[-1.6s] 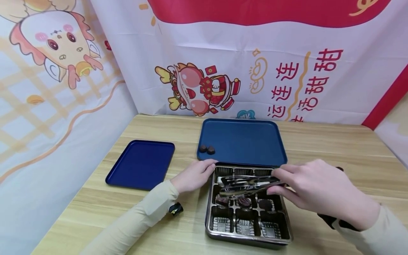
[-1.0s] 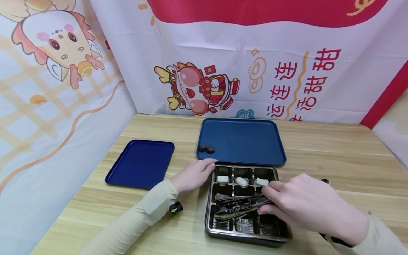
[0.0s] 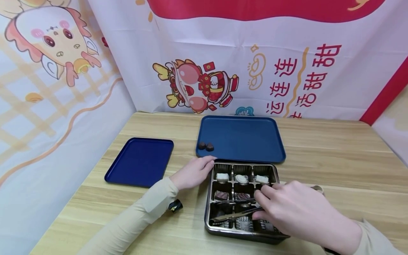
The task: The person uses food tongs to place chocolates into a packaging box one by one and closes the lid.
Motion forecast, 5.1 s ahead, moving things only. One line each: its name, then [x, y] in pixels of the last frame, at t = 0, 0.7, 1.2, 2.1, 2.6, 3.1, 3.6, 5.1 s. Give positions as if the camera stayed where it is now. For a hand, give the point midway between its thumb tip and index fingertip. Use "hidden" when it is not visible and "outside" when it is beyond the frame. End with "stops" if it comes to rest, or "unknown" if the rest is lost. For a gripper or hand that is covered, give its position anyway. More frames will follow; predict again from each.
metal food tongs with dark tips: [254, 206] [262, 188] [275, 153] [244, 136] [234, 139] [236, 139] [247, 136] [291, 181]
dark teardrop-shaped chocolate: [210, 147] [210, 147] [210, 147] [210, 147] [210, 147] [212, 146] [221, 139] [250, 184]
right hand: [258, 209] [265, 192] [270, 157] [244, 140] [234, 142] [235, 143] [249, 141] [294, 187]

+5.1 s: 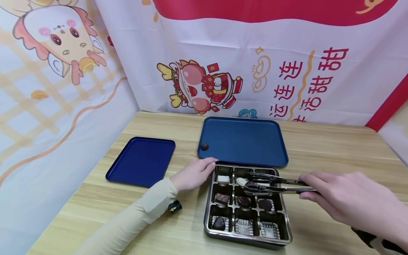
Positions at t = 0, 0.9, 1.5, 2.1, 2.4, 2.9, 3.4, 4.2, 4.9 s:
metal food tongs with dark tips: [293, 186] [289, 213] [288, 214] [293, 176] [293, 144] [248, 136] [229, 139] [237, 138] [260, 140]
dark teardrop-shaped chocolate: [251, 187] [246, 217] [242, 225] stops
round dark chocolate: [205, 147] [205, 147] [205, 147] [205, 147] [205, 147] [205, 147] [205, 147] [213, 142] [231, 141]
right hand: [296, 192] [290, 218] [287, 218] [292, 179] [292, 150] [247, 141] [229, 142] [236, 142] [261, 146]

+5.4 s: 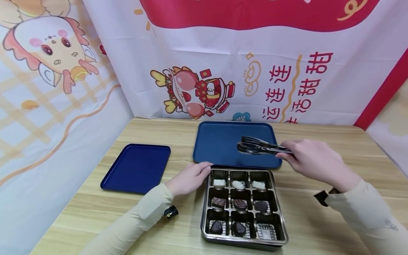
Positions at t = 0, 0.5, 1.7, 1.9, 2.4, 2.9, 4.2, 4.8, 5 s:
metal food tongs with dark tips: [277, 149] [300, 159] [308, 211] [308, 212] [311, 204] [303, 151] [289, 147] stops
round dark chocolate: [244, 147] [259, 160] [263, 221] [263, 222] [263, 230] stops
left hand: [209, 165] [210, 165] [209, 164] [209, 164] [209, 164] [209, 164] [209, 164] [189, 149] [159, 139]
right hand: [278, 155] [300, 165] [310, 214] [310, 215] [310, 207] [302, 160] [288, 145] stops

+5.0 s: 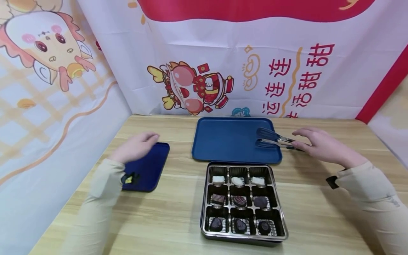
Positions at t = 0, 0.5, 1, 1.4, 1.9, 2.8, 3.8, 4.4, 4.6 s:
square navy blue tin lid: [138, 166] [138, 166] [136, 165] [142, 165] [146, 163] [153, 135] [178, 123] [213, 135] [222, 143]
left hand: [156, 136] [119, 144] [114, 153] [120, 158] [120, 155] [120, 127] [141, 115] [174, 123] [183, 128]
right hand: [288, 139] [285, 141] [284, 143] [286, 145] [285, 146] [272, 150] [269, 129] [256, 131] [255, 134]

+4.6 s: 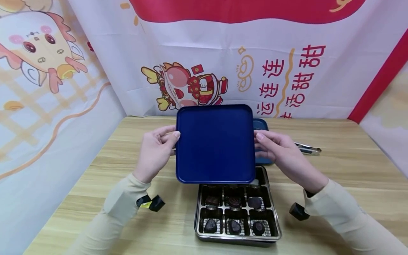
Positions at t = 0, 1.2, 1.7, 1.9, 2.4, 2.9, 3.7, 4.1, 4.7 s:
square navy blue tin lid: [215, 145] [228, 144] [228, 141] [227, 142] [229, 136] [230, 136] [238, 192] [238, 197] [237, 199]
left hand: [177, 129] [189, 139] [186, 137] [186, 137] [188, 139] [191, 142] [202, 166] [205, 169] [204, 169]
right hand: [249, 135] [259, 127] [257, 132] [263, 125] [255, 135] [266, 130] [258, 164] [259, 172] [253, 171]

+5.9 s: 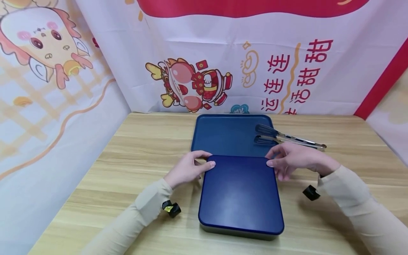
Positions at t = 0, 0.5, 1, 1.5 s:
left hand: [211, 160] [212, 161] [210, 187] [210, 185]
right hand: [263, 162] [263, 162] [260, 187] [261, 188]

